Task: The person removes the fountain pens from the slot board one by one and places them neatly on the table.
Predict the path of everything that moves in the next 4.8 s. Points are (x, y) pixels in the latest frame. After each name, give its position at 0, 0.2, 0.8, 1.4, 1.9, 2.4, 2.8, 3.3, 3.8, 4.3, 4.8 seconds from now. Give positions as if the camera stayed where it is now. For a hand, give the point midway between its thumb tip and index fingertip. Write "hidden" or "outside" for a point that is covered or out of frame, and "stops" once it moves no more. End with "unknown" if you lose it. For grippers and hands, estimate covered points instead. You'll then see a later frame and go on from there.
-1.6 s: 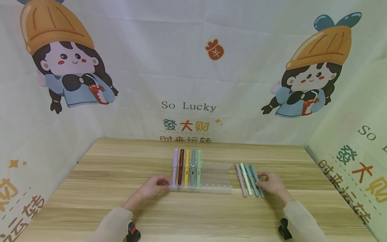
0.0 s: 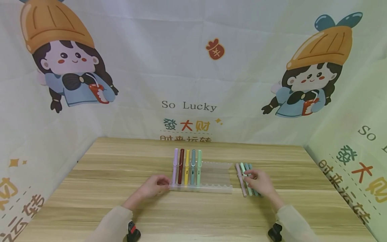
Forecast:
light green fountain pen: (199, 167) (199, 167) (199, 167) (199, 167) (199, 167) (199, 167) (199, 168) (200, 166) (206, 164) (219, 164) (232, 164)
right hand: (236, 172) (230, 172) (214, 169) (203, 168) (197, 168) (195, 168) (195, 166) (195, 164) (202, 161) (214, 160) (226, 161)

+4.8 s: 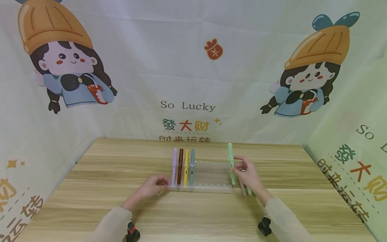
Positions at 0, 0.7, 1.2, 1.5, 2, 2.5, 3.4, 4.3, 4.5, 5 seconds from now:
light green fountain pen: (232, 164) (247, 168) (257, 171) (262, 173) (264, 177) (263, 180) stops
right hand: (226, 161) (240, 164) (249, 166) (253, 168) (254, 172) (253, 174) (251, 174) (250, 171) (244, 171) (226, 171)

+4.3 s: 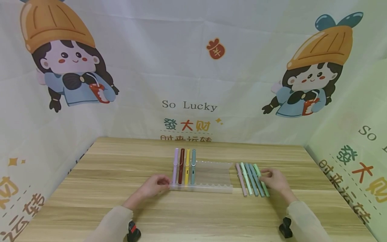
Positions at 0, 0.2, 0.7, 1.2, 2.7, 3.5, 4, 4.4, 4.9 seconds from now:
blue-gray fountain pen: (193, 167) (193, 167) (193, 167) (193, 167) (193, 167) (193, 167) (195, 164) (201, 164) (214, 165)
right hand: (251, 171) (245, 171) (227, 171) (213, 169) (190, 166) (189, 166) (190, 162) (197, 160) (208, 162)

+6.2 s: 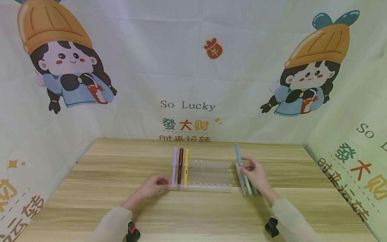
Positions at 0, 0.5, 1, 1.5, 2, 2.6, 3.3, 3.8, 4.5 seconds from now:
blue-gray fountain pen: (240, 165) (251, 166) (260, 168) (268, 172) (269, 176) (266, 179) stops
right hand: (233, 161) (242, 160) (251, 163) (259, 166) (260, 170) (256, 173) (256, 174) (256, 174) (254, 170)

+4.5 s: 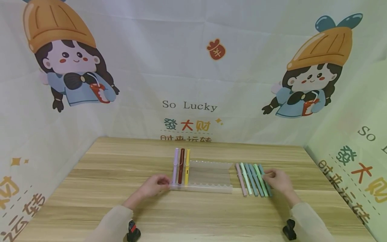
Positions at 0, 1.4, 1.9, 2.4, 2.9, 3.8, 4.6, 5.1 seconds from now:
yellow fountain pen: (187, 167) (187, 167) (187, 167) (187, 167) (187, 167) (188, 167) (196, 163) (209, 163)
right hand: (254, 171) (208, 168) (197, 168) (190, 167) (185, 167) (183, 166) (191, 161) (204, 160)

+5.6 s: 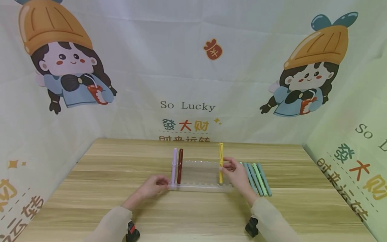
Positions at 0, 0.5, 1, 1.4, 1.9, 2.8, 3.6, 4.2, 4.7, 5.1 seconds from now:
yellow fountain pen: (221, 163) (236, 164) (248, 166) (257, 168) (269, 171) (273, 180) stops
right hand: (215, 160) (228, 161) (240, 162) (248, 164) (259, 166) (263, 175) (261, 175) (260, 175) (259, 171) (247, 171)

